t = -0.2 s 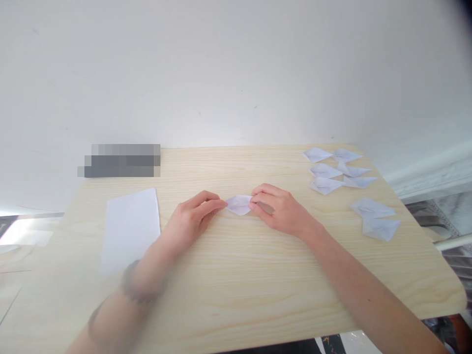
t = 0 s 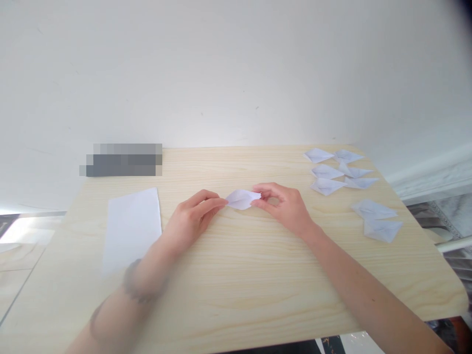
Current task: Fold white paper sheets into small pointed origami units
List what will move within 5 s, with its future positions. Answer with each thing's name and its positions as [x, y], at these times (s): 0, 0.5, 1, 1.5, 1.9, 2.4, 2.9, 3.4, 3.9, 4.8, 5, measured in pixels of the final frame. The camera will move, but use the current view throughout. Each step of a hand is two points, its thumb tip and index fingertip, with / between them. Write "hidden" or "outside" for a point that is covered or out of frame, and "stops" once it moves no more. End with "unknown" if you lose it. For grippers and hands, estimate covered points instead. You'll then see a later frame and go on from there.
white folded paper boat: [242, 200] [238, 204] [263, 194] [329, 203] stops
white paper sheet: [133, 228] [133, 228] [133, 228] [133, 228] [133, 228] [196, 221] [216, 199] [228, 196] [224, 212] [227, 209] [227, 209]
left hand: [220, 209]/[228, 205] [221, 209]/[228, 208] [231, 213]/[230, 197] [238, 222]/[240, 206] [223, 221]/[223, 203] [209, 232]/[215, 208] [217, 200]/[210, 182] [220, 200]/[218, 189] [199, 183]/[218, 193] [218, 195]/[219, 196] [218, 196]/[218, 195]
right hand: [255, 203]/[252, 191] [254, 200]/[249, 200] [284, 194]/[280, 194] [357, 205]/[350, 201] [300, 211]/[292, 206] [234, 204]/[228, 195] [235, 196]/[238, 174] [245, 195]/[242, 195] [254, 205]/[228, 203] [241, 199]/[237, 200] [241, 199]/[237, 200]

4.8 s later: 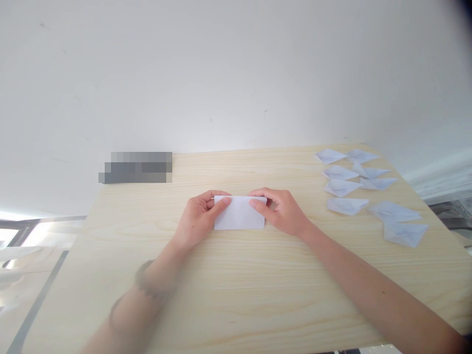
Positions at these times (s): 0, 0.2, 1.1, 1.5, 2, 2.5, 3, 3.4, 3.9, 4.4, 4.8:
white paper sheet: [240, 213] [240, 213] [242, 222] [246, 232] [239, 222] [241, 229] [251, 223] [252, 220] [239, 233] [242, 215] [237, 215]
left hand: [231, 200]/[230, 200] [231, 200]/[230, 199] [237, 207]/[236, 207] [239, 212]/[240, 214] [230, 204]/[228, 206] [239, 213]/[240, 213] [226, 211]/[226, 214] [223, 204]/[224, 207] [236, 216]/[239, 223] [234, 210]/[238, 201] [230, 210]/[235, 197]
right hand: [253, 202]/[249, 204] [253, 203]/[249, 204] [250, 209]/[247, 209] [249, 213]/[250, 218] [260, 205]/[261, 209] [250, 216]/[247, 219] [260, 209]/[258, 213] [260, 207]/[259, 212] [256, 215]/[257, 221] [252, 205]/[253, 202] [252, 209]/[240, 203]

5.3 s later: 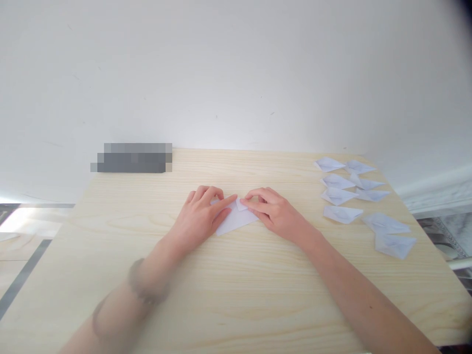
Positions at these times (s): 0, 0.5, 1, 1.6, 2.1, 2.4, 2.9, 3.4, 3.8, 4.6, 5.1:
white paper sheet: [235, 215] [238, 214] [240, 213] [235, 218] [236, 229] [243, 226] [245, 227] [243, 196] stops
left hand: [227, 210]/[236, 198] [230, 208]/[236, 200] [231, 207]/[236, 200] [235, 208]/[234, 197] [234, 209]/[234, 212] [230, 211]/[230, 215] [232, 217]/[241, 218] [230, 213]/[238, 206] [241, 227]/[243, 204] [240, 227]/[248, 207] [241, 227]/[251, 210]
right hand: [255, 209]/[239, 203] [260, 210]/[250, 211] [257, 209]/[246, 208] [249, 208]/[244, 202] [249, 211]/[245, 213] [255, 208]/[252, 213] [254, 207]/[249, 203] [248, 216]/[245, 216] [259, 198]/[257, 202] [256, 197]/[258, 200] [255, 196]/[259, 201]

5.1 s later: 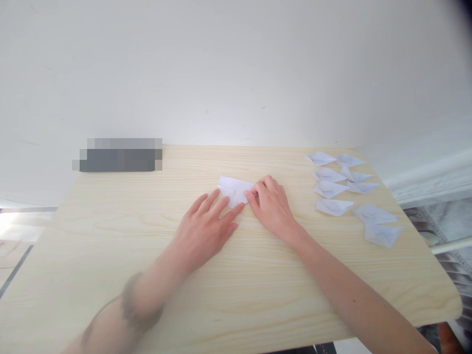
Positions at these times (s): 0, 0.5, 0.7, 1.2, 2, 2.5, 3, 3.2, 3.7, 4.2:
white paper sheet: [235, 191] [237, 192] [237, 191] [237, 191] [238, 193] [237, 192] [235, 193] [234, 196] [235, 201] [233, 203]
left hand: [235, 224]/[244, 207] [237, 223]/[245, 206] [237, 224]/[243, 207] [235, 225]/[242, 208] [235, 225]/[239, 211] [235, 226]/[239, 211] [235, 225]/[242, 213] [230, 216]/[234, 204] [225, 208]/[221, 190] [223, 207]/[226, 190]
right hand: [248, 193]/[252, 197] [248, 199]/[251, 189] [256, 198]/[255, 186] [252, 199]/[253, 186] [251, 200]/[254, 184] [249, 203]/[253, 184] [251, 199]/[250, 180] [245, 205]/[245, 185] [244, 212]/[245, 191] [243, 211]/[241, 198]

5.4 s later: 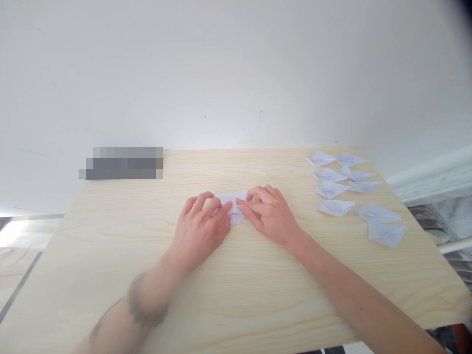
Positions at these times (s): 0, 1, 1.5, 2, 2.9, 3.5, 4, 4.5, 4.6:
white paper sheet: [235, 206] [235, 212] [237, 210] [238, 214] [236, 217] [234, 216] [241, 214] [237, 210] [236, 206]
left hand: [227, 218]/[233, 205] [227, 212]/[224, 195] [229, 208]/[224, 209] [231, 214]/[229, 211] [229, 214]/[227, 214] [229, 214]/[225, 213] [221, 212]/[220, 210] [224, 210]/[225, 210] [222, 209]/[225, 207]
right hand: [243, 209]/[236, 205] [243, 208]/[245, 207] [244, 210]/[249, 182] [242, 212]/[246, 213] [248, 215]/[251, 219] [248, 219]/[251, 223] [254, 210]/[257, 220] [249, 211]/[249, 215] [251, 208]/[246, 207]

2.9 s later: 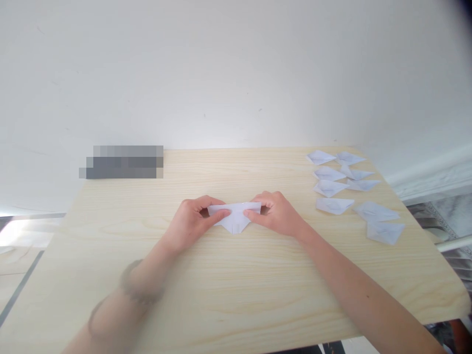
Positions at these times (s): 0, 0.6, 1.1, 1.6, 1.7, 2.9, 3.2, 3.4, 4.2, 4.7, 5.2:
white paper sheet: [235, 215] [234, 214] [240, 212] [237, 208] [236, 204] [235, 199] stops
left hand: [229, 212]/[227, 212] [228, 212]/[225, 211] [220, 210]/[220, 208] [223, 208]/[225, 208] [222, 207]/[224, 205] [221, 206]/[224, 202] [221, 204]/[224, 197] [221, 204]/[224, 198] [220, 203]/[222, 195] [219, 204]/[226, 195] [217, 205]/[227, 198]
right hand: [247, 213]/[251, 218] [248, 217]/[251, 221] [253, 208]/[256, 218] [249, 209]/[249, 213] [251, 206]/[245, 205] [252, 200]/[241, 190] [252, 200]/[240, 195] [253, 199]/[239, 194] [248, 205]/[230, 209] [264, 203]/[245, 210] [264, 202]/[252, 202]

